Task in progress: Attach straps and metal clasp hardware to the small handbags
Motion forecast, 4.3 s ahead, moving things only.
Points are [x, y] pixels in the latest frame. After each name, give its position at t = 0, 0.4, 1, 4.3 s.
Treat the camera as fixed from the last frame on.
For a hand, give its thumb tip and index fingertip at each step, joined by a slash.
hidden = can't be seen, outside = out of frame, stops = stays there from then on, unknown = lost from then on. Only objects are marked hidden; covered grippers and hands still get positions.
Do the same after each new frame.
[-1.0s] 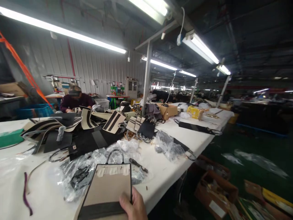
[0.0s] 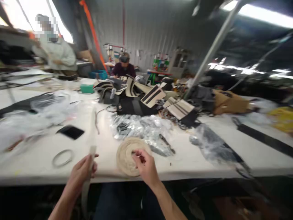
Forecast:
beige tape strip: [89, 174] [88, 182] [81, 193] hidden
left hand: [91, 157]/[95, 160] [87, 184]/[89, 199] [82, 193]/[88, 195] [181, 219]/[171, 150]
right hand: [132, 159]/[132, 155] [89, 184]/[93, 170] [83, 189]/[88, 205] unknown

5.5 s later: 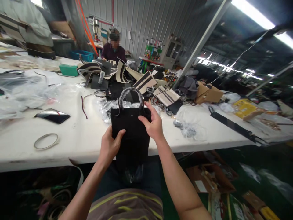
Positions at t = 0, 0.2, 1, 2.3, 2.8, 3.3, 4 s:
small black handbag: [131, 136] [131, 135] [125, 144] [127, 147] [126, 148] [127, 145] [125, 147]
left hand: [124, 129]/[121, 126] [124, 130]/[122, 129] [119, 133]/[115, 132] [123, 133]/[120, 133] [123, 132]/[119, 133] [126, 131]/[119, 131] [127, 130]/[123, 131]
right hand: [141, 117]/[145, 103] [141, 119]/[145, 107] [132, 131]/[133, 125] [132, 134]/[133, 126] [131, 133]/[132, 128] [132, 132]/[133, 127] [131, 132]/[130, 128]

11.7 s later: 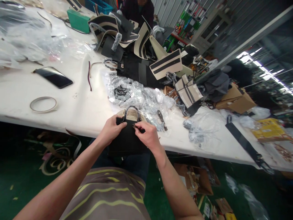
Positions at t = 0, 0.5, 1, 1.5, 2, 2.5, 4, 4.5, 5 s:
gold metal clasp: [135, 126] [135, 126] [134, 126] [133, 126] [132, 125] [132, 125] hidden hidden [127, 125]
right hand: [138, 128]/[134, 127] [137, 127]/[134, 128] [136, 127]/[133, 128] [134, 127]/[132, 130] [133, 129]/[132, 133] [135, 125]/[144, 115] [185, 113]/[187, 115] [179, 114]/[181, 115] [177, 119]/[178, 120]

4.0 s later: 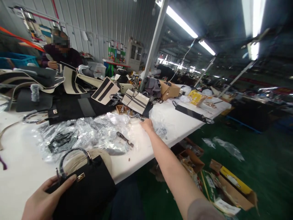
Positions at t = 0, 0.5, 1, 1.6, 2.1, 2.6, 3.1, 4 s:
small black handbag: hidden hidden [82, 202] [82, 200] [79, 206] [77, 213] [78, 211] [72, 218]
gold metal clasp: hidden hidden [79, 180] [80, 182] [80, 186] [78, 190] [77, 189] hidden
short strap with metal end: hidden hidden hidden hidden [49, 198] outside outside outside
small gold hardware piece: hidden hidden [138, 129] [93, 177] [85, 181] [86, 182] [80, 184] [63, 198]
right hand: [141, 122]/[144, 122] [138, 125]/[140, 124] [138, 130]/[139, 130] [93, 173]/[95, 169] [78, 191]/[83, 178] [87, 184]/[88, 178] [82, 188]/[82, 178] [62, 201]/[59, 202]

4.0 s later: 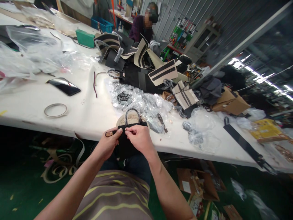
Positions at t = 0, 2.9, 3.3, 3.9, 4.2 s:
small black handbag: [130, 144] hidden hidden [134, 140] [135, 139]
short strap with metal end: [109, 133] hidden hidden [122, 130] [124, 131]
small gold hardware piece: [126, 130] hidden [154, 135] [143, 131] [152, 119]

